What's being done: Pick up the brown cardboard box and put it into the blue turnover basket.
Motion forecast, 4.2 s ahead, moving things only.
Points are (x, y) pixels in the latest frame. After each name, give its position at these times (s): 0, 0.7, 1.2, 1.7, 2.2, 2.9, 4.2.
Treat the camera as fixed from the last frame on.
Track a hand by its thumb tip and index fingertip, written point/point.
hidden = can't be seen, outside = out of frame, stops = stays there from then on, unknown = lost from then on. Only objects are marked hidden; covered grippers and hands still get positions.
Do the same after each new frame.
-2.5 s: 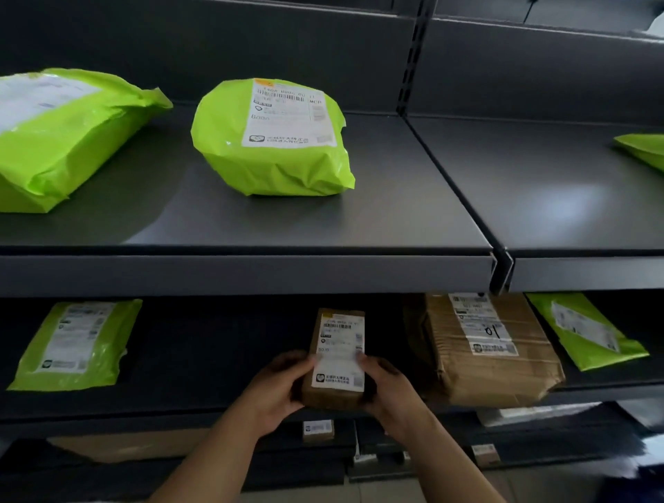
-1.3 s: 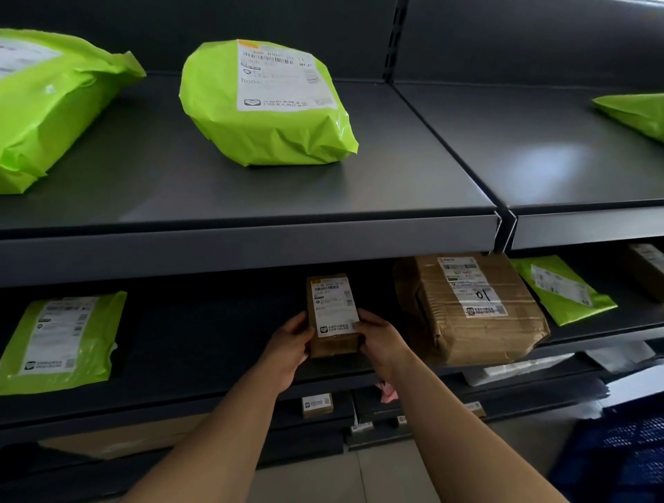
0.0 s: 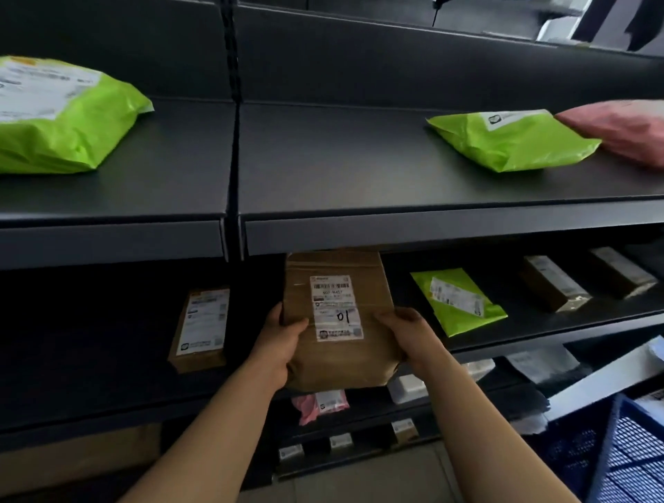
brown cardboard box marked 01: (338, 317) (355, 361) (362, 362) (433, 365) outside outside outside
left hand: (311, 316)/(295, 297) (324, 392)/(296, 359) (328, 388)/(299, 355) (396, 354)/(375, 318) outside/(581, 449) outside outside
right hand: (371, 312)/(385, 312) (392, 371)/(405, 361) (398, 369)/(411, 359) (478, 381)/(497, 378) outside outside outside

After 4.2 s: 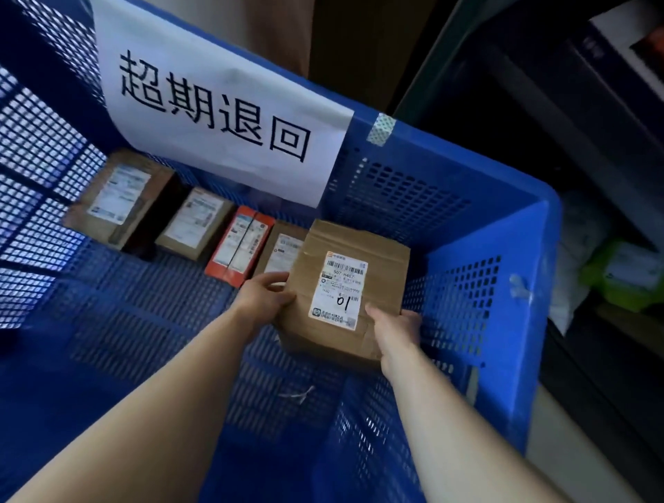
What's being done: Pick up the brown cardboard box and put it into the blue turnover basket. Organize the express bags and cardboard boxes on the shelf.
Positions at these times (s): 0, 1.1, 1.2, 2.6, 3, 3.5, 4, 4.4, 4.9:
right hand: (367, 304)/(391, 311) (357, 303)/(363, 313) (355, 304)/(364, 312) unknown

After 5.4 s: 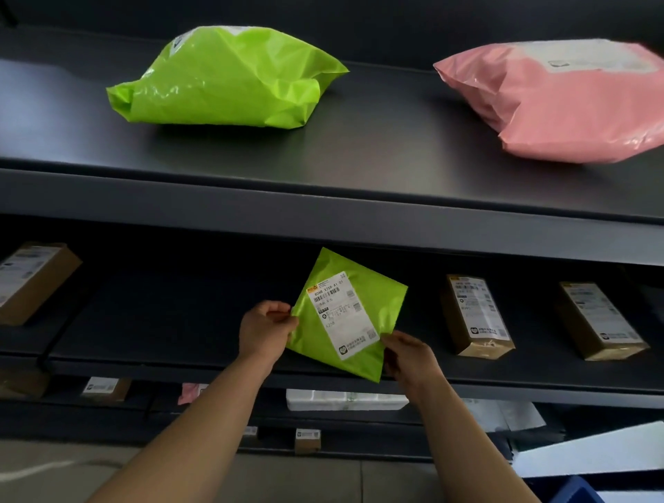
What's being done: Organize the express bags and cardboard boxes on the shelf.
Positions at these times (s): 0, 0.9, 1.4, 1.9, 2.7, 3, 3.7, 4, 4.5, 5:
small narrow cardboard box: (477, 316) (468, 315) (461, 334) (458, 333) (460, 315) stops
small narrow cardboard box: (600, 320) (600, 320) (600, 320) (600, 320) (600, 320) (590, 317) (578, 346) (576, 349) (561, 323) (570, 318)
left hand: (297, 319)/(292, 308) (442, 325)/(433, 317) (442, 349)/(435, 336) (435, 350)/(433, 323) (461, 319)/(442, 293) (537, 323)/(527, 307) (575, 360)/(563, 327) (569, 360)/(559, 321) (563, 341)/(545, 313) (568, 334)/(543, 311)
right hand: (379, 341)/(375, 339) (489, 321)/(493, 318) (479, 364)/(478, 358) (470, 366)/(472, 354) (542, 321)/(537, 306) (606, 328)/(632, 318) (595, 380)/(608, 359) (593, 389)/(604, 369) (599, 346)/(602, 330) (607, 331)/(617, 324)

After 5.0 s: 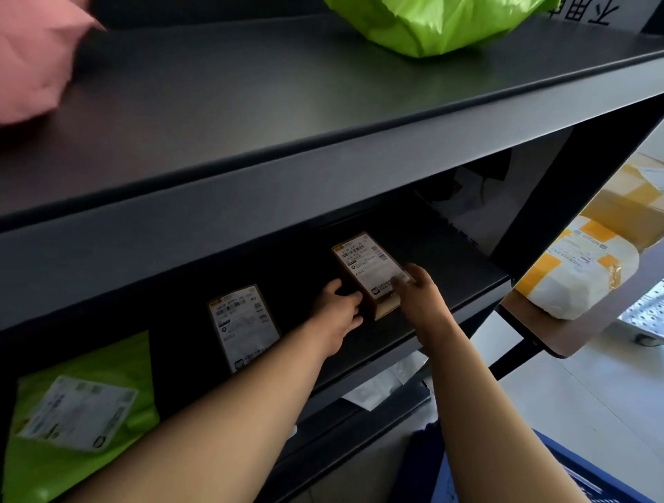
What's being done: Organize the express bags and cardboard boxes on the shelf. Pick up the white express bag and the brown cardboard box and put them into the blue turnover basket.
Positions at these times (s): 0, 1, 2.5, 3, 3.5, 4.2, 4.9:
left hand: (361, 297)/(342, 280) outside unknown
right hand: (391, 275)/(405, 261) outside unknown

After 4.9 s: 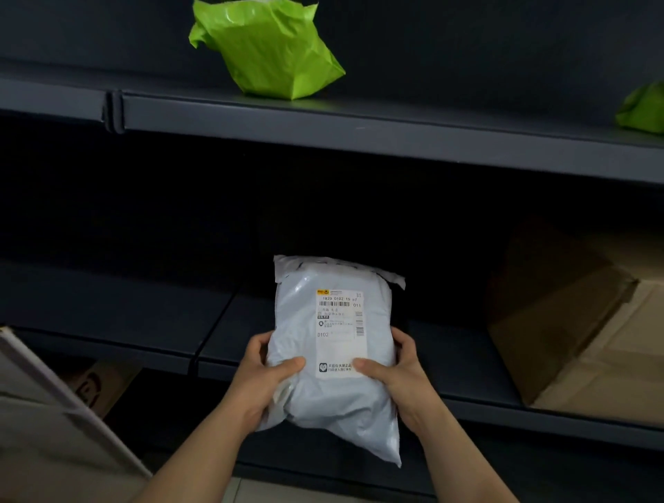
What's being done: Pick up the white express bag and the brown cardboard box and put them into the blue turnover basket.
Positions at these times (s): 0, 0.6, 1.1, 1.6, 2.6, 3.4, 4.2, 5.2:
white express bag: (335, 353) (335, 354) (336, 326) (326, 317) stops
large brown cardboard box: (586, 327) (586, 327) (586, 327) (586, 327) (660, 343) (642, 367) (604, 379) outside
left hand: (306, 362)/(285, 336) (302, 354)/(284, 333) (298, 311)/(292, 296) (500, 271)/(492, 252) outside/(564, 246) outside/(528, 295) outside/(594, 304) outside
right hand: (351, 367)/(380, 331) (357, 355)/(381, 330) (366, 311)/(379, 303) (605, 291)/(600, 285) outside outside outside outside

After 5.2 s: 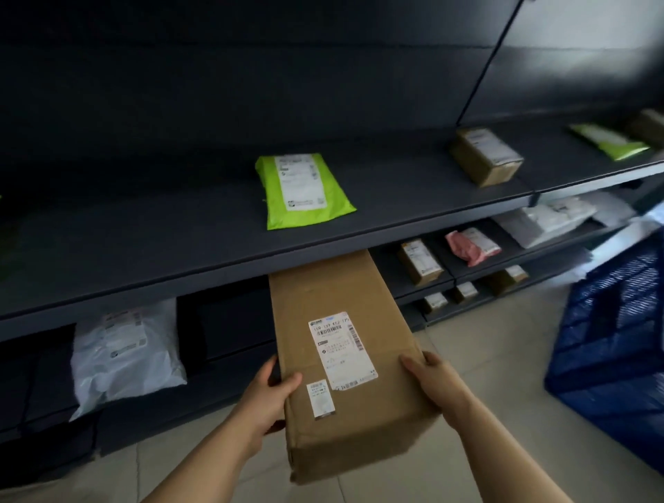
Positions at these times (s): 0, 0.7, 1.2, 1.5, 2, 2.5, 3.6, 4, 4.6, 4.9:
large brown cardboard box: (348, 358) outside outside outside outside outside outside outside (651, 307) (656, 305)
left hand: (302, 371)/(284, 353) outside/(622, 317) outside outside outside outside outside (655, 293)/(643, 287) (632, 303)/(620, 294) (640, 301)/(631, 296)
right hand: (402, 353)/(411, 352) outside outside outside outside outside outside outside outside outside

